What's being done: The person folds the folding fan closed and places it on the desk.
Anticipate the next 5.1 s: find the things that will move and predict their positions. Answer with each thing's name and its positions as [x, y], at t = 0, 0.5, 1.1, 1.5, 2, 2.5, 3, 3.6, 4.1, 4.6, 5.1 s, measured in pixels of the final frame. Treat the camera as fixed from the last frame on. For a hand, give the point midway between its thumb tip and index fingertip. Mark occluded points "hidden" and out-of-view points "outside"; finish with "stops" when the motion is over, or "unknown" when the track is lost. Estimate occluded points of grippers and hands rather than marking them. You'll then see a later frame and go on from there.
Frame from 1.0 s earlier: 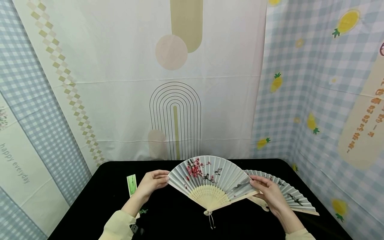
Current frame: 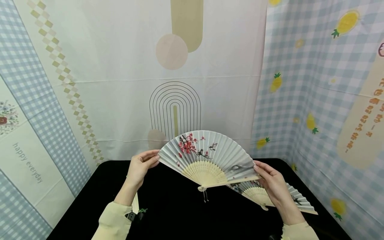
folding fan with red blossoms: [206, 159] [204, 151] [208, 144] [207, 145] [208, 145] [206, 147] [204, 150] [201, 154] [199, 157] [199, 158] [198, 161]
left hand: [161, 154] [158, 149] [159, 145] [159, 146] [158, 145] [155, 145] [155, 147] [154, 150] [152, 151] stops
right hand: [254, 164] [254, 161] [223, 165] [219, 166] [219, 164] [217, 167] [214, 169] [211, 171] [209, 174] [207, 175] [206, 177]

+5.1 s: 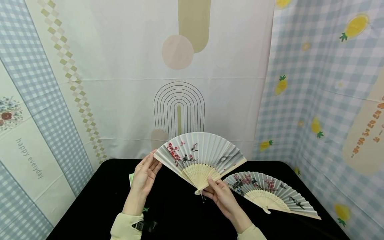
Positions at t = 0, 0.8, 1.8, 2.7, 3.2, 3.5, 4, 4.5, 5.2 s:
folding fan with red blossoms: [199, 161] [198, 165] [196, 170] [194, 174] [194, 175] [195, 174] [194, 176] [194, 178] [193, 180]
left hand: [156, 152] [156, 153] [159, 154] [161, 155] [161, 155] [162, 155] [163, 156] [164, 156] [166, 158]
right hand: [207, 178] [206, 184] [200, 185] [198, 189] [198, 190] [198, 189] [197, 192] [198, 195] [196, 197]

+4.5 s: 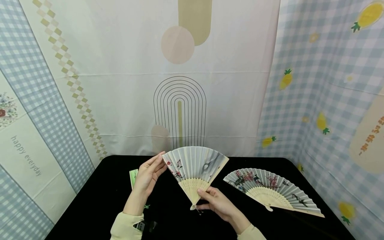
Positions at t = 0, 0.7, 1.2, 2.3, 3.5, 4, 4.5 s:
folding fan with red blossoms: [195, 176] [194, 178] [194, 180] [194, 182] [193, 184] [193, 182] [191, 178]
left hand: [164, 154] [166, 156] [167, 156] [169, 156] [172, 157] [171, 157] [167, 155]

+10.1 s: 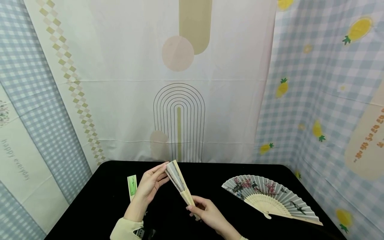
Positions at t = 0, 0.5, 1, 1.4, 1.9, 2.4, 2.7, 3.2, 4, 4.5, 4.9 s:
folding fan with red blossoms: [182, 188] [183, 188] [180, 191] [180, 191] [179, 179] [175, 171] [174, 171] [175, 172] [174, 179] [173, 182] [174, 183]
left hand: [168, 164] [169, 165] [169, 165] [169, 164] [171, 151] [170, 143] [169, 145] [172, 154] [172, 164] [172, 168] [172, 169]
right hand: [187, 201] [188, 199] [186, 203] [187, 206] [186, 199] [180, 188] [177, 185] [177, 183] [176, 194] stops

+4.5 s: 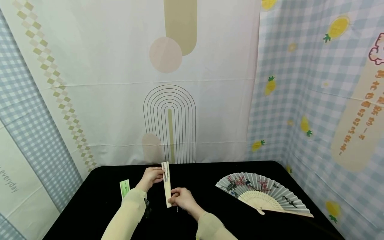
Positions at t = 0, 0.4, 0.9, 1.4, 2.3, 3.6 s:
left hand: [166, 170] [166, 171] [165, 173] [164, 174] [167, 167] [201, 167]
right hand: [170, 197] [170, 197] [170, 198] [170, 198] [188, 189] [262, 177]

